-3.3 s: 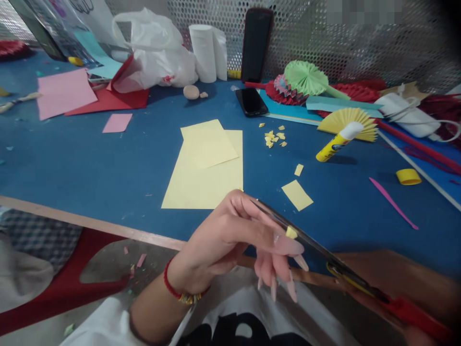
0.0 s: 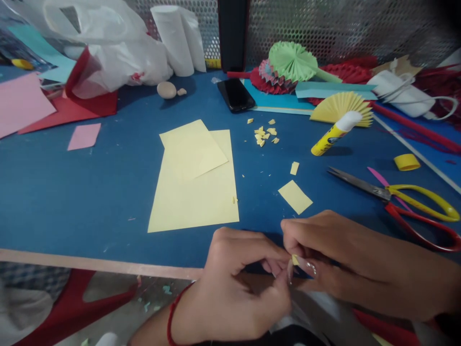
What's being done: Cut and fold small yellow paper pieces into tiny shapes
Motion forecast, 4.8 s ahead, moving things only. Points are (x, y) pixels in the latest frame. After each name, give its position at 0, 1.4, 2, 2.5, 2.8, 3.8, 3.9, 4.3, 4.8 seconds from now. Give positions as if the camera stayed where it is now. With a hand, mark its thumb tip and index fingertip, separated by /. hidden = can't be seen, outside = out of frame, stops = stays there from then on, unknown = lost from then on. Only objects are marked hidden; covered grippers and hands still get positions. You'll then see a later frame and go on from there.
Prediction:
small round yellow paper piece: (295, 259) (281, 241) (287, 242) (297, 248) (295, 248) (288, 256) (288, 256) (294, 259) (291, 246)
left hand: (287, 275)/(297, 281) (284, 251)/(288, 253) (283, 255)/(291, 254) (290, 263)/(298, 263) (286, 246)/(286, 264) (287, 234)/(278, 253) (289, 233)/(279, 253) (298, 238)/(282, 262) (307, 250)/(288, 263)
right hand: (299, 254)/(311, 273) (301, 250)/(311, 259) (300, 247)/(309, 261) (304, 250)/(316, 263) (294, 250)/(309, 269) (295, 254)/(301, 273) (297, 257)/(304, 274) (296, 256)/(314, 266) (294, 251)/(316, 273)

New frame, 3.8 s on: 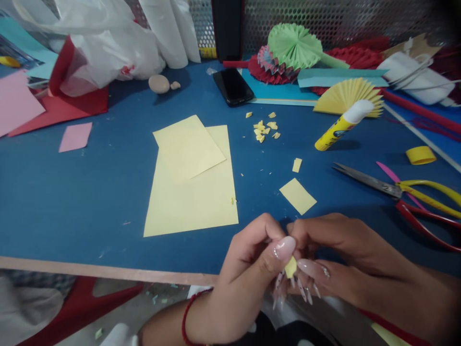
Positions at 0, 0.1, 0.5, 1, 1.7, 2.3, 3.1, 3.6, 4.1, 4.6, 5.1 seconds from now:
small round yellow paper piece: (290, 266) (290, 267) (297, 269) (294, 255) (293, 259) (297, 258) (285, 255) (290, 268) (287, 267) stops
left hand: (289, 243)/(280, 263) (291, 243)/(280, 263) (302, 249)/(283, 273) (312, 263)/(291, 274) (283, 240)/(285, 271) (291, 240)/(286, 274) (277, 247)/(275, 274) (317, 293)/(278, 262) (288, 266)/(274, 265) (271, 274)/(285, 281) (272, 278)/(284, 293)
right hand: (298, 264)/(305, 285) (300, 267)/(308, 286) (300, 265)/(319, 277) (297, 261)/(322, 286) (299, 262)/(310, 277) (298, 268)/(318, 277) (311, 257)/(297, 262) (309, 279)/(301, 275) unknown

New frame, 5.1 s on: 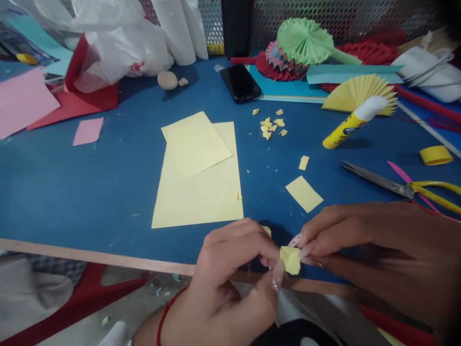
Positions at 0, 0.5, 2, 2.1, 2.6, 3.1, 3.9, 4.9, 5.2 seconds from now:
small round yellow paper piece: (290, 259) (289, 261) (293, 263) (292, 262) (296, 264) (295, 257) (295, 259) (299, 264) (297, 263)
left hand: (278, 271)/(289, 286) (271, 271)/(280, 286) (313, 287)/(282, 267) (306, 284)/(281, 270) (276, 278)/(294, 277) (286, 263)/(295, 272) (292, 270)/(287, 264) (294, 265)/(289, 268) (297, 265)/(291, 269)
right hand: (297, 251)/(313, 263) (300, 242)/(317, 256) (291, 261)/(315, 246) (293, 264)/(316, 248) (295, 262)/(318, 244) (300, 247)/(322, 246) (298, 252)/(326, 247) (307, 248)/(329, 251) unknown

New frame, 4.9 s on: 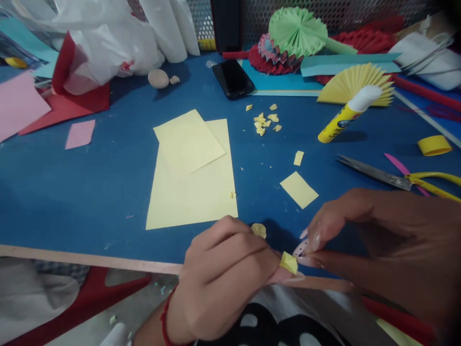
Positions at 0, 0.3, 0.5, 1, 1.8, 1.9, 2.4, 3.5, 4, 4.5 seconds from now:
small round yellow paper piece: (289, 262) (288, 262) (290, 265) (294, 283) (298, 295) (300, 296) (295, 290) hidden (270, 106) (266, 104)
left hand: (284, 264)/(279, 266) (287, 263)/(282, 268) (292, 268)/(283, 267) (291, 287)/(294, 288) (307, 304)/(286, 287) (305, 307)/(285, 292) (303, 302)/(285, 314) (229, 264)/(237, 264) (288, 90)/(264, 100) unknown

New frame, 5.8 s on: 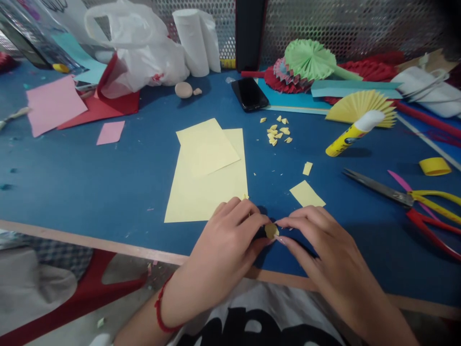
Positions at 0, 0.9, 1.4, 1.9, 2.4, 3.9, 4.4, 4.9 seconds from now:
small round yellow paper piece: (272, 231) (278, 240) (293, 254) (298, 255) (301, 250) (296, 258) (298, 262) (300, 263)
left hand: (262, 231)/(269, 231) (270, 230)/(275, 239) (298, 252)/(290, 252) (298, 251)/(295, 255) (303, 264)/(298, 252) (295, 262)/(301, 257) (299, 268)/(306, 266) (298, 266)/(303, 268)
right hand: (286, 233)/(279, 227) (298, 237)/(289, 229) (320, 251)/(310, 261) (316, 249)/(329, 264) (316, 242)/(340, 257) (314, 256)/(347, 285) (312, 253)/(345, 278) (316, 252)/(354, 269)

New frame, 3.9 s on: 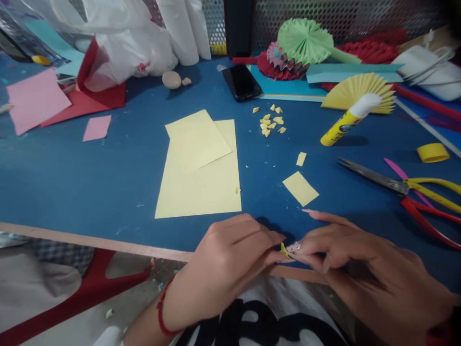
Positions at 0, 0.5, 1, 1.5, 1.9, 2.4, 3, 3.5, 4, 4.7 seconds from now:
small round yellow paper piece: (285, 250) (286, 255) (288, 255) (286, 255) (286, 260) hidden hidden (294, 258) (294, 253) (291, 254)
left hand: (283, 255)/(289, 249) (287, 260)/(294, 258) (286, 258)/(291, 260) (286, 259)/(286, 263) (288, 269)/(283, 283) (291, 259)/(290, 280) (298, 249)/(285, 289) (327, 288)/(285, 279) (299, 258)/(288, 284) (304, 260)/(289, 281)
right hand: (301, 248)/(333, 276) (299, 245)/(331, 269) (304, 244)/(340, 260) (303, 249)/(329, 259) (300, 266)/(308, 263) (301, 250)/(300, 266) (293, 258)/(300, 284) (294, 252)/(314, 285) (293, 250)/(309, 287) (295, 247)/(304, 276)

